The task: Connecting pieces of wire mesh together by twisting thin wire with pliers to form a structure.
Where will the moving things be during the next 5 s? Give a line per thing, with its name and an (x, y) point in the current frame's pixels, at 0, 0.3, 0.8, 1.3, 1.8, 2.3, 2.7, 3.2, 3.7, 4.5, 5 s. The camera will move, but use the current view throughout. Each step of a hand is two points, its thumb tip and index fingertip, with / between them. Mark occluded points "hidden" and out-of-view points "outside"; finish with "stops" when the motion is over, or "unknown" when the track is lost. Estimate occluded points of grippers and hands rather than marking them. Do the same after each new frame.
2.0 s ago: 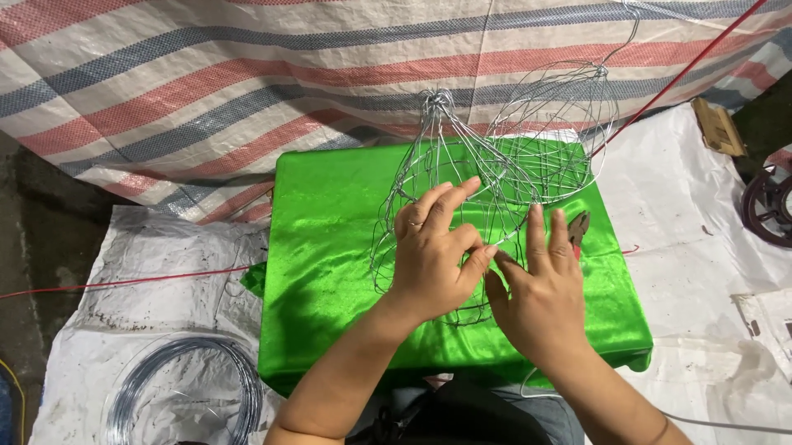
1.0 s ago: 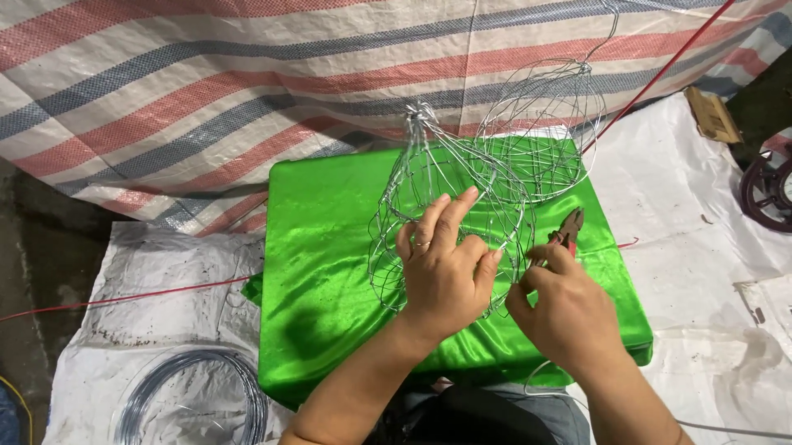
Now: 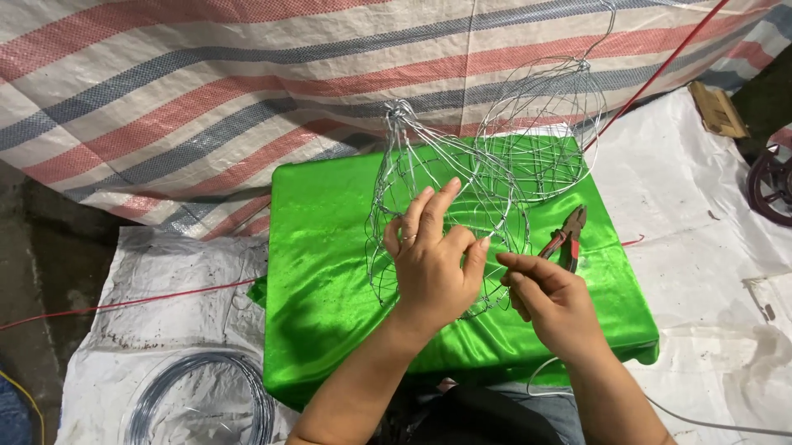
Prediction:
wire mesh cage without hook: (445, 216) (438, 212) (433, 215) (444, 231) (458, 232) (455, 238) (459, 242) (457, 242) (452, 248) (453, 261) (460, 259)
left hand: (485, 234)/(469, 249) (471, 231)/(456, 244) (462, 233)/(447, 250) (450, 221)/(437, 239) (485, 237)/(475, 253) (507, 264)/(485, 254) (514, 259)/(480, 270) (508, 259)/(479, 275) (502, 287)/(486, 267) (485, 285)/(484, 284) (470, 281)/(468, 252)
right hand: (517, 278)/(501, 260) (493, 284)/(485, 263) (463, 283)/(463, 270) (482, 378)/(489, 380) (526, 99)/(526, 120) (476, 188)/(453, 162) (484, 171)/(482, 156) (457, 173)/(454, 160) (467, 200)/(467, 189) (468, 226)/(471, 213) (468, 218)/(465, 203)

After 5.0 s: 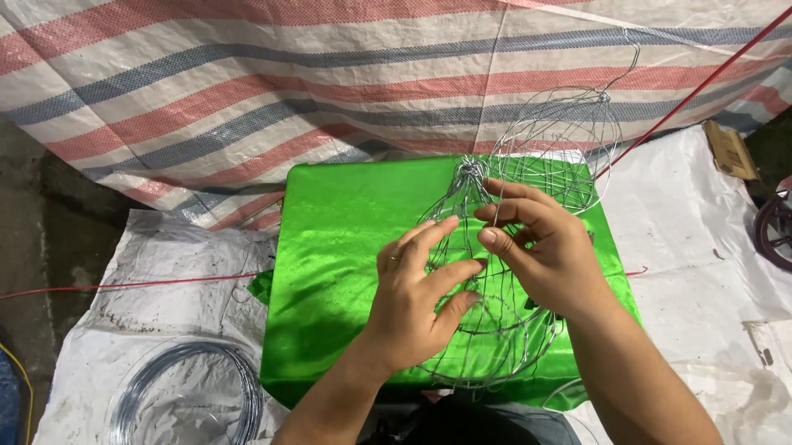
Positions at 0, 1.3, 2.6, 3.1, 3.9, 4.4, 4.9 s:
left hand: (479, 297)/(480, 268) (503, 307)/(475, 268) (503, 327)/(471, 263) (520, 335)/(478, 258) (500, 305)/(488, 241) (499, 307)/(475, 285) (504, 314)/(478, 277)
right hand: (482, 236)/(480, 220) (482, 233)/(485, 204) (495, 239)/(490, 235) (514, 276)/(523, 263) (477, 232)/(483, 210) (487, 232)/(490, 215) (497, 241)/(487, 221)

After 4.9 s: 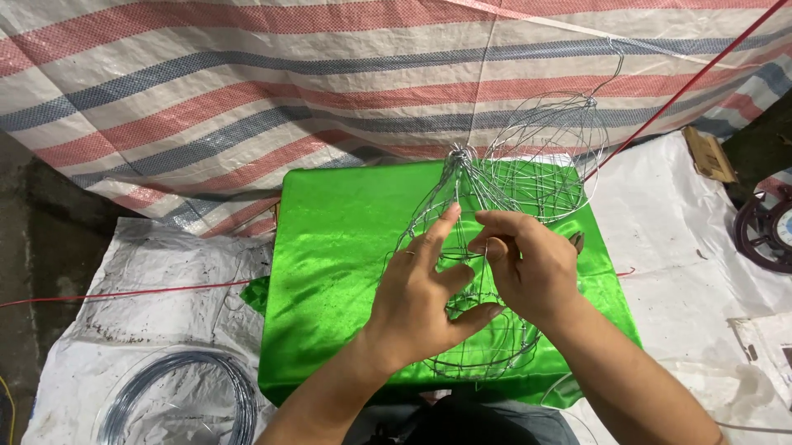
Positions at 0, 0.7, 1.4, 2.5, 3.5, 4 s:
left hand: (496, 307)/(470, 272) (519, 322)/(479, 286) (516, 327)/(475, 296) (505, 317)/(478, 306) (490, 321)/(484, 293) (501, 324)/(482, 315)
right hand: (488, 235)/(478, 218) (484, 255)/(487, 248) (481, 256)/(483, 249) (490, 292)/(473, 282) (514, 303)/(482, 290) (498, 305)/(477, 284)

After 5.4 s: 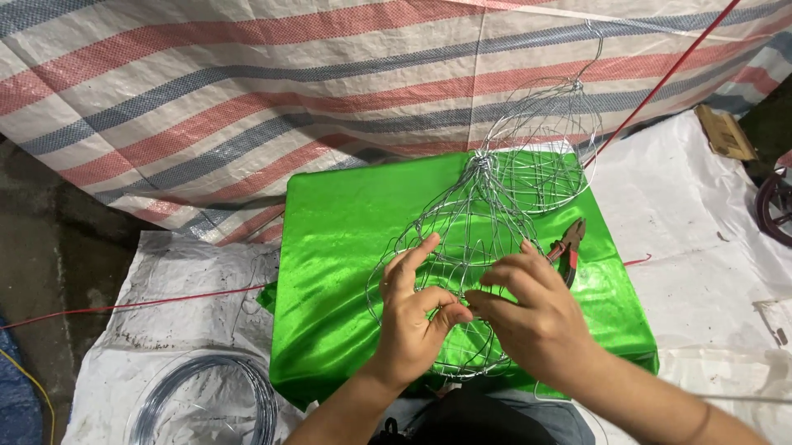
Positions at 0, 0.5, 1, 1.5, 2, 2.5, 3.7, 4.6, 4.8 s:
left hand: (478, 313)/(458, 310) (480, 298)/(463, 314) (488, 300)/(473, 311) (493, 304)/(475, 288) (480, 310)/(463, 300) (469, 311)/(466, 283) (479, 313)/(462, 305) (453, 291)/(461, 260) (449, 290)/(466, 266)
right hand: (478, 309)/(469, 297) (473, 325)/(471, 326) (522, 354)/(519, 362) (525, 303)/(516, 301) (488, 180)/(484, 185) (477, 283)/(485, 268) (465, 265)/(474, 235) (468, 297)/(481, 249) (464, 300)/(478, 256)

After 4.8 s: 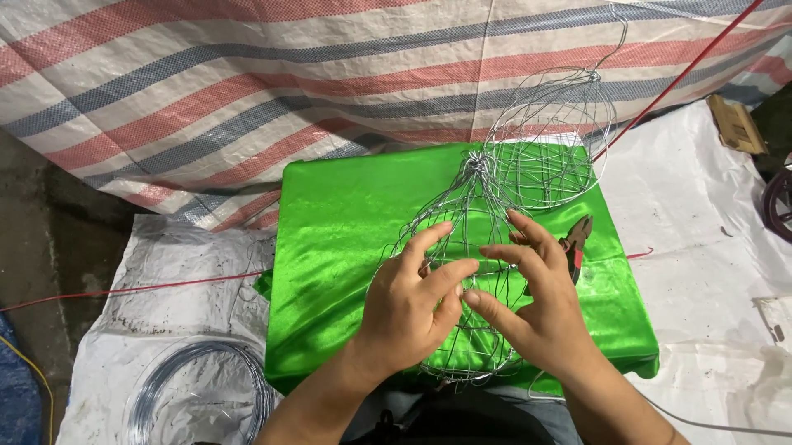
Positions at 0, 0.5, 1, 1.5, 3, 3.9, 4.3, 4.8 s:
wire mesh cage without hook: (463, 272) (460, 272) (459, 260) (466, 246) (460, 256) stops
left hand: (452, 289)/(471, 265) (470, 268)/(475, 259) (486, 264)/(461, 245) (488, 236)/(465, 226) (490, 265)/(452, 262) (487, 263)/(460, 264) (486, 263)/(463, 267) (505, 258)/(463, 264)
right hand: (467, 300)/(483, 254) (472, 317)/(490, 297) (474, 300)/(480, 283) (479, 294)/(494, 265) (486, 290)/(484, 280) (486, 293)/(484, 294) (485, 293)/(488, 304) (478, 319)/(484, 306)

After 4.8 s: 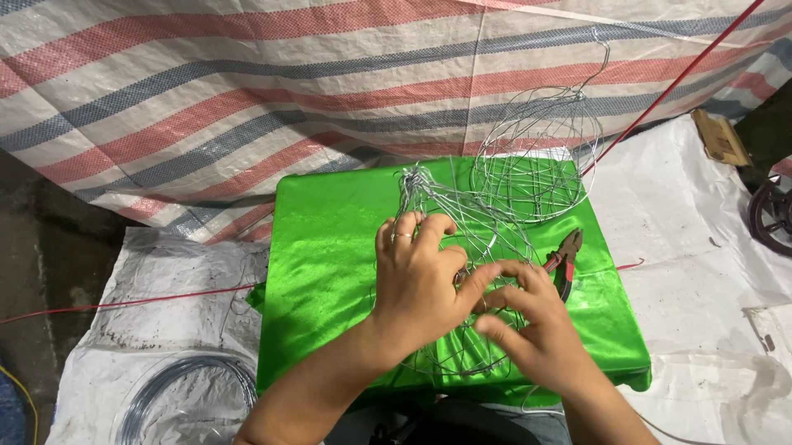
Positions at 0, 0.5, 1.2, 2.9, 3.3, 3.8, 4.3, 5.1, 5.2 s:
wire mesh cage without hook: (454, 269) (456, 275) (436, 279) (481, 272) (511, 245) (485, 246) (429, 242) (435, 244) (436, 245)
left hand: (499, 267)/(458, 272) (470, 248)/(449, 233) (468, 304)/(440, 274) outside (347, 308)/(337, 306) (308, 341)/(280, 306) (430, 277)/(421, 241) (445, 254)/(437, 256) (447, 256)/(439, 258)
right hand: (473, 326)/(479, 314) (461, 336)/(467, 326) (456, 349)/(461, 337) (523, 351)/(524, 344) (538, 328)/(543, 318) (522, 320)/(525, 310) (443, 310)/(446, 297) (474, 288)/(461, 269) (471, 287)/(457, 269)

